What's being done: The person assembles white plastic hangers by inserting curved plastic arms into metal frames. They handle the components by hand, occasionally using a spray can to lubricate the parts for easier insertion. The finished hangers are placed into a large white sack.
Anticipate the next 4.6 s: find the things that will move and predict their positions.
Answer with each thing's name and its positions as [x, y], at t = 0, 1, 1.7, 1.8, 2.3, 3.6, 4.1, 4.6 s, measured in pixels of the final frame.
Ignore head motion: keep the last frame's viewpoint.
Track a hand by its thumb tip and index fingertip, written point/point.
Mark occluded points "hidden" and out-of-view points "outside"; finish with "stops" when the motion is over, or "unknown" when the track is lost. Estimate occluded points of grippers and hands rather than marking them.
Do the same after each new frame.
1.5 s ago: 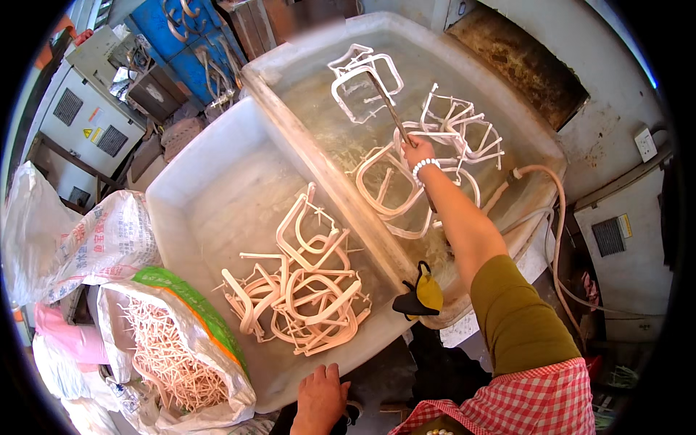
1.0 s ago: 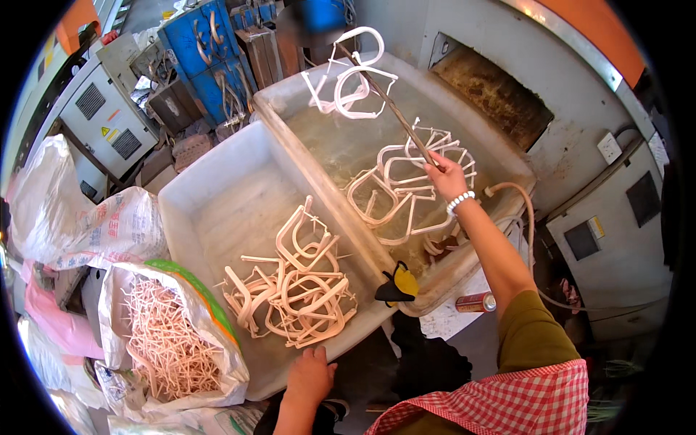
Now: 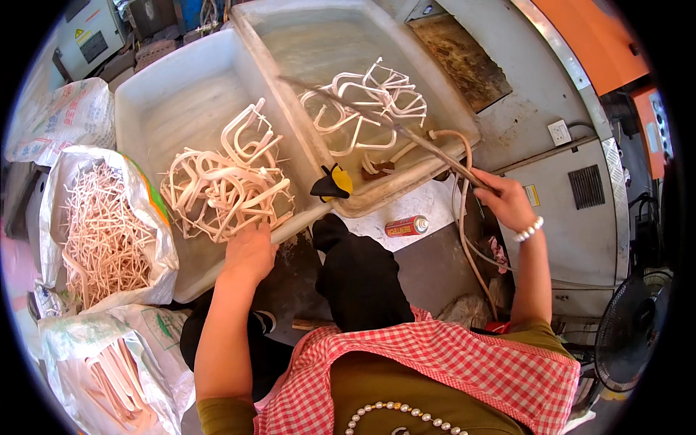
long metal rod: [391, 125] [373, 143] [395, 99] [406, 109] [385, 200] [377, 142] [429, 157] [322, 140]
molded plastic handle cluster: [339, 111] [325, 100] [345, 55] [347, 54] [220, 182] [202, 183] stops
tangled plastic handles with sprues: [389, 100] [389, 100] [389, 100] [389, 100] [389, 100] [369, 115] [370, 120] [364, 122]
left hand: [275, 247]/[264, 234] [269, 248]/[258, 234] [267, 247]/[258, 230] [267, 247]/[258, 231] [274, 248]/[265, 232] [284, 261]/[274, 248] stops
right hand: [477, 195]/[472, 174] [411, 191]/[410, 177] [441, 196]/[440, 177] [450, 202]/[448, 180] [451, 231]/[443, 209] [410, 180]/[409, 172] [458, 204]/[459, 190] [342, 174]/[339, 152]

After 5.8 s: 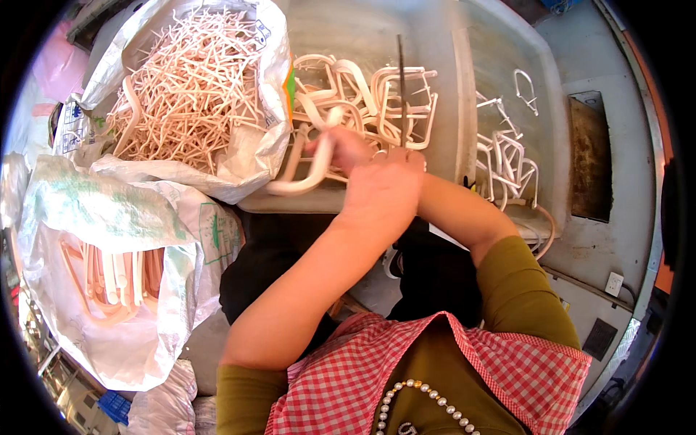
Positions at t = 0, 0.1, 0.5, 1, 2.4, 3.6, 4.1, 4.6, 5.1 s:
long metal rod: [403, 120] [400, 92] [396, 136] stops
curved white plastic handle: [315, 165] [357, 145] [442, 166] [431, 146] [395, 147] [266, 111] [361, 96] [341, 118] [354, 126]
curved white plastic handle: hidden hidden hidden hidden hidden [408, 20] [434, 54] [378, 117] [381, 122]
thin white plastic sprue: hidden hidden hidden hidden hidden [345, 106] [376, 16] [409, 13] [453, 13]
left hand: [405, 178]/[405, 166] [415, 168]/[407, 157] [330, 75]/[419, 92] [396, 119]/[401, 114] [427, 160]/[411, 149] [273, 68]/[285, 72] [415, 118]/[411, 101] [378, 98]/[381, 105] [390, 124]/[390, 120]
right hand: [323, 139]/[317, 151] [385, 106]/[374, 115] [471, 101]/[457, 111] [429, 131]/[418, 138] [434, 99]/[406, 103] [438, 45]/[430, 54] [419, 120]/[405, 132] [391, 143]/[394, 176] [455, 5]/outside

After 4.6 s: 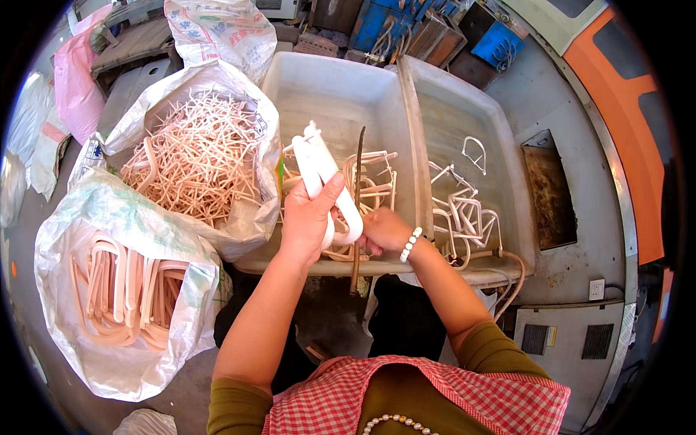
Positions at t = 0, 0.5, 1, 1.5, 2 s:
curved white plastic handle: [313, 190] [322, 196] [275, 188] [277, 172] [282, 171]
curved white plastic handle: [339, 190] [340, 192] [360, 197] [330, 167] [330, 178]
thin white plastic sprue: [356, 114] [381, 111] hidden hidden hidden
left hand: [336, 175]/[339, 181] [346, 192]/[346, 190] [276, 157]/[292, 174] [273, 159]/[288, 175] [280, 157]/[289, 181]
right hand: [352, 211]/[356, 236] [381, 105]/[370, 100] [348, 102]/[362, 73] [344, 199]/[352, 153] [341, 218]/[355, 161]

